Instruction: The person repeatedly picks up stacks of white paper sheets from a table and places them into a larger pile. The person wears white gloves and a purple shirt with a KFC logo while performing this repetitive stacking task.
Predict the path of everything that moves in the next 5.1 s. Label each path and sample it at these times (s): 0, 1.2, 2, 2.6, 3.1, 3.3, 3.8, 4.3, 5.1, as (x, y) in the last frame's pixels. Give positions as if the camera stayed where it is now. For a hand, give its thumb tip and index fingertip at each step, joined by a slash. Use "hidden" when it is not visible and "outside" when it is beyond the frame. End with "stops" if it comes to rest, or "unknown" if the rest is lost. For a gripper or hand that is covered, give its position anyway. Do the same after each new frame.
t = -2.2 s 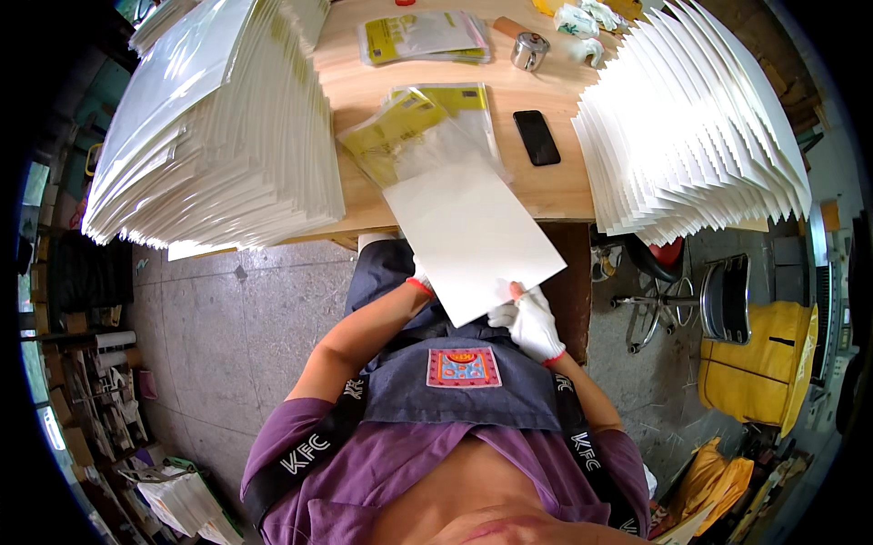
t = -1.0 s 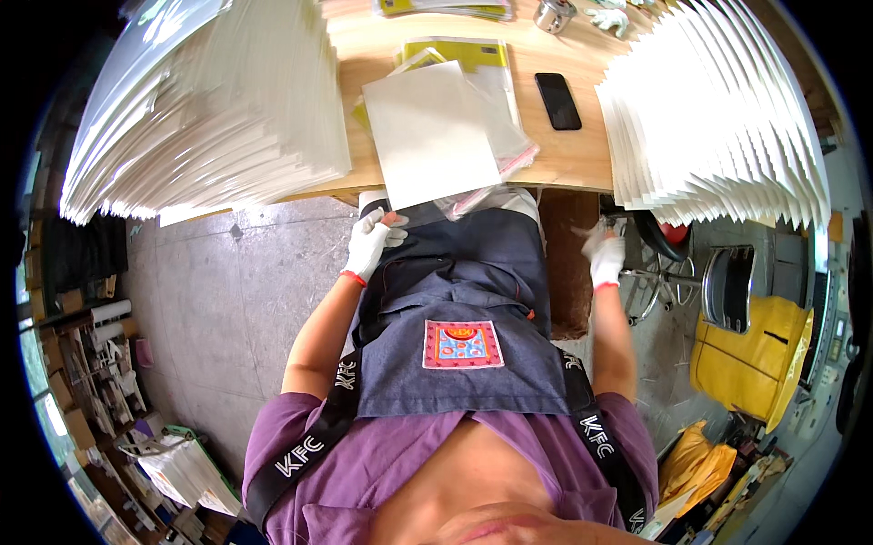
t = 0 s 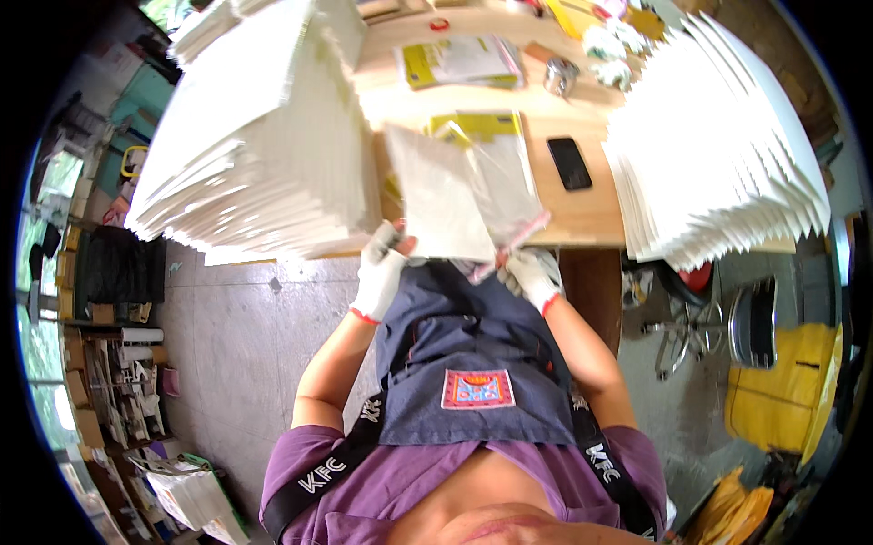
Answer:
white paper sheets: (439, 199) (199, 110) (209, 105) stops
clear plastic bag with yellow header: (438, 195) (200, 106) (210, 102) stops
white paper sheets: hidden (778, 94) (778, 94) (760, 90) (791, 141) (794, 139) (576, 227) (519, 241) (515, 238)
clear plastic bag with yellow header: (484, 204) (484, 204) (484, 204) (464, 186) (463, 167) (459, 163) (442, 149) (450, 156) (451, 163)
left hand: (410, 239)/(408, 223) (140, 196)/(153, 172) (350, 286)/(346, 274) (433, 223)/(433, 211) (459, 242)/(455, 223) (452, 229)/(448, 215) (436, 205)/(431, 197) (427, 203)/(429, 194) (442, 210)/(471, 200)
right hand: (504, 256)/(500, 267) (271, 50)/(250, 60) (556, 113)/(538, 77) (791, 168)/(793, 148) (840, 258)/(822, 255) (835, 221)/(827, 215) (679, 255)/(673, 232) (577, 273)/(571, 261) (567, 279)/(560, 274)

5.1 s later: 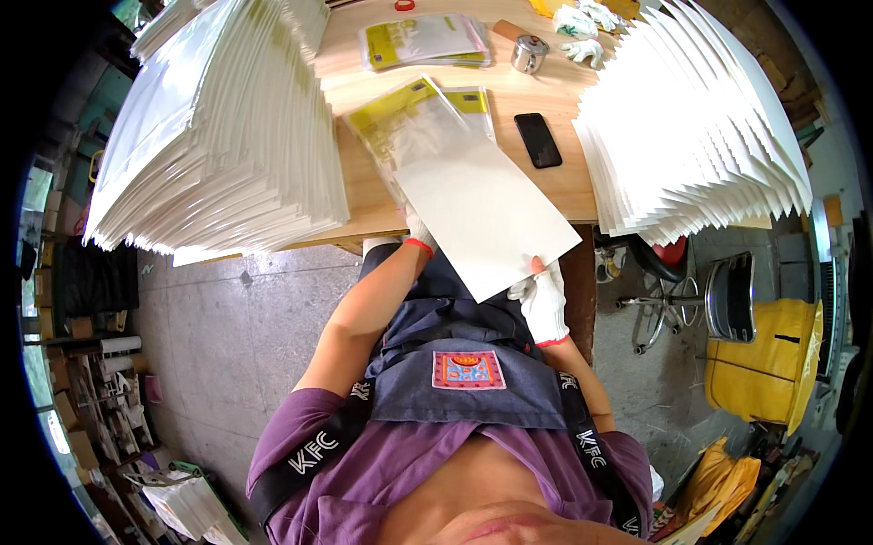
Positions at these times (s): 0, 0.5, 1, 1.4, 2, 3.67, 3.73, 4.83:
white paper sheets: (484, 218) (436, 169) (434, 168) (431, 181) (416, 191) (177, 84) stops
clear plastic bag with yellow header: (416, 143) (428, 159) (427, 158) (425, 170) (413, 175) (180, 80) stops
white paper sheets: hidden hidden hidden hidden hidden (756, 73) (753, 74) (776, 126)
left hand: (408, 191)/(437, 180) (439, 250)/(447, 245) (404, 253)/(414, 250) (389, 259)/(393, 260) (385, 256)/(381, 258) (293, 276)/(291, 264) (322, 268)/(321, 255) (397, 234)/(395, 218)
right hand: (540, 258)/(532, 253) (478, 239)/(464, 234) (420, 251)/(422, 241) (581, 317)/(582, 307) (482, 233)/(489, 230) (775, 129)/(778, 129) (785, 143)/(785, 140) (824, 251)/(806, 246)

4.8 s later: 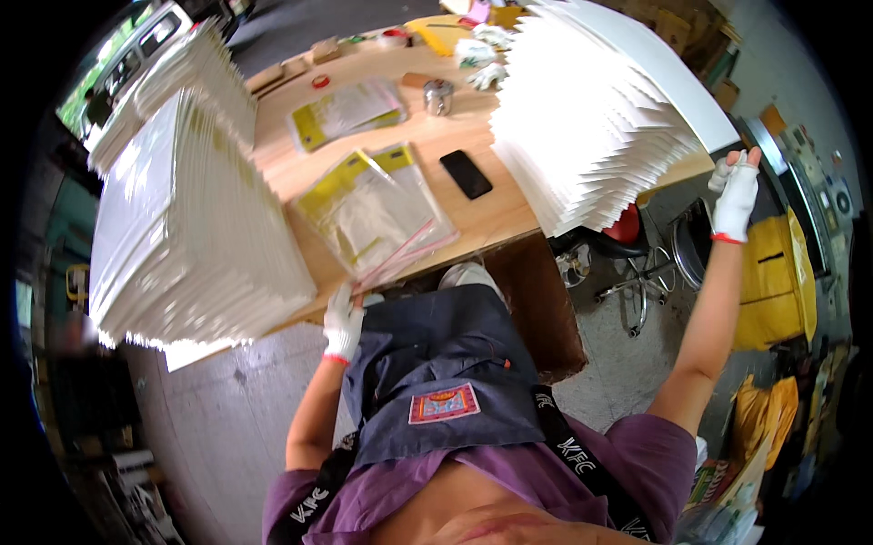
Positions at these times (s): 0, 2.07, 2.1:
white paper sheets: (662, 68) (435, 271) (429, 269)
left hand: (362, 296)/(357, 282) (419, 276)/(415, 264) (423, 284)/(420, 273)
right hand: (751, 152)/(732, 159) (484, 295)/(477, 296) (477, 296)/(470, 296)

